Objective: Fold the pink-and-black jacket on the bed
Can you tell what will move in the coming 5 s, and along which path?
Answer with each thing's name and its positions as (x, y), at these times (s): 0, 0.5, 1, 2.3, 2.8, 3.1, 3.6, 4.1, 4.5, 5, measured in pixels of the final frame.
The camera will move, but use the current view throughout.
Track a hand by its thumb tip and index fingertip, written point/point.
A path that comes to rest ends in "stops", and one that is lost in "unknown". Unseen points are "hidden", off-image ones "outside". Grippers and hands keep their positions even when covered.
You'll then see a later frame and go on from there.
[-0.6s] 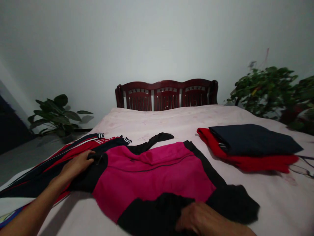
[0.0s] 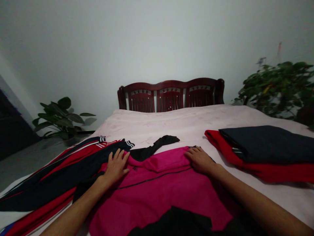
pink-and-black jacket: (159, 180) (163, 175) (163, 179) (164, 176) (161, 173) (159, 177) (162, 177) stops
left hand: (127, 168)/(129, 155) (128, 140)/(129, 135) (127, 180)/(128, 168) (126, 197)/(124, 178) (114, 174)/(117, 173) unknown
right hand: (192, 161)/(185, 157) (185, 135)/(184, 131) (198, 172)/(194, 162) (233, 227)/(213, 200) (240, 199)/(232, 199) (223, 183)/(218, 179) (192, 188)/(189, 175) (206, 183)/(205, 172) stops

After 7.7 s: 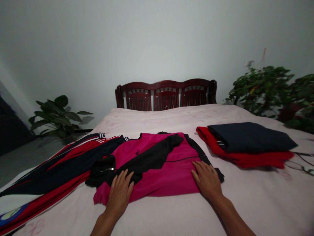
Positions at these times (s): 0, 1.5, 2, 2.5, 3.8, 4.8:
pink-and-black jacket: (156, 167) (157, 166) (157, 166) (155, 165) (156, 174) (156, 174)
left hand: (131, 182)/(133, 172) (116, 165)/(116, 166) (103, 190)/(108, 182) (97, 180)/(100, 174) (103, 191)/(104, 187) (97, 195)/(101, 191)
right hand: (193, 170)/(193, 162) (193, 172)/(196, 174) (210, 168)/(215, 168) (216, 162)/(215, 163) (168, 153)/(164, 148) (210, 168)/(199, 164)

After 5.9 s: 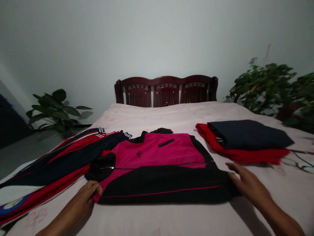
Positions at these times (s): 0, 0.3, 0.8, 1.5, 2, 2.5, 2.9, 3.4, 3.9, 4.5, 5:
left hand: (90, 199)/(99, 196) (142, 181)/(146, 171) (138, 180)/(138, 167) (131, 177)/(132, 166) stops
right hand: (229, 170)/(225, 164) (175, 175)/(171, 161) (189, 169)/(189, 160) (198, 166)/(198, 160) stops

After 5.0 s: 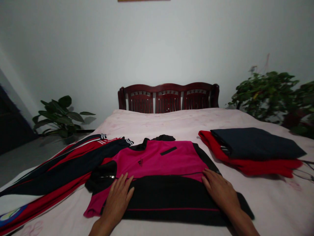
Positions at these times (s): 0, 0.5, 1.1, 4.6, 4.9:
left hand: (131, 188)/(133, 177) (131, 188)/(133, 176) (131, 188)/(133, 177) (121, 167)/(124, 166) (130, 159)/(126, 161)
right hand: (204, 177)/(202, 171) (204, 177)/(202, 171) (204, 177)/(202, 172) (201, 162)/(196, 163) (193, 165)/(187, 163)

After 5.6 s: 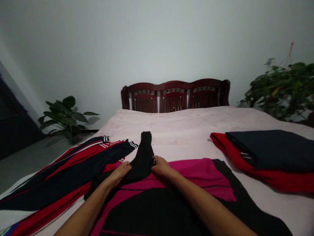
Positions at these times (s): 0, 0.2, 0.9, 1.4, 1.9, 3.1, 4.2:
left hand: (133, 168)/(134, 168) (136, 159)/(136, 154) (160, 183)/(166, 174) (148, 182)/(162, 174) (145, 166)/(145, 161) (149, 188)/(154, 190) (131, 162)/(128, 168)
right hand: (151, 170)/(149, 160) (155, 176)/(148, 161) (152, 157)/(154, 150) (187, 142)/(186, 143) (206, 153)/(206, 150) (220, 165)/(213, 159) (156, 202)/(149, 202)

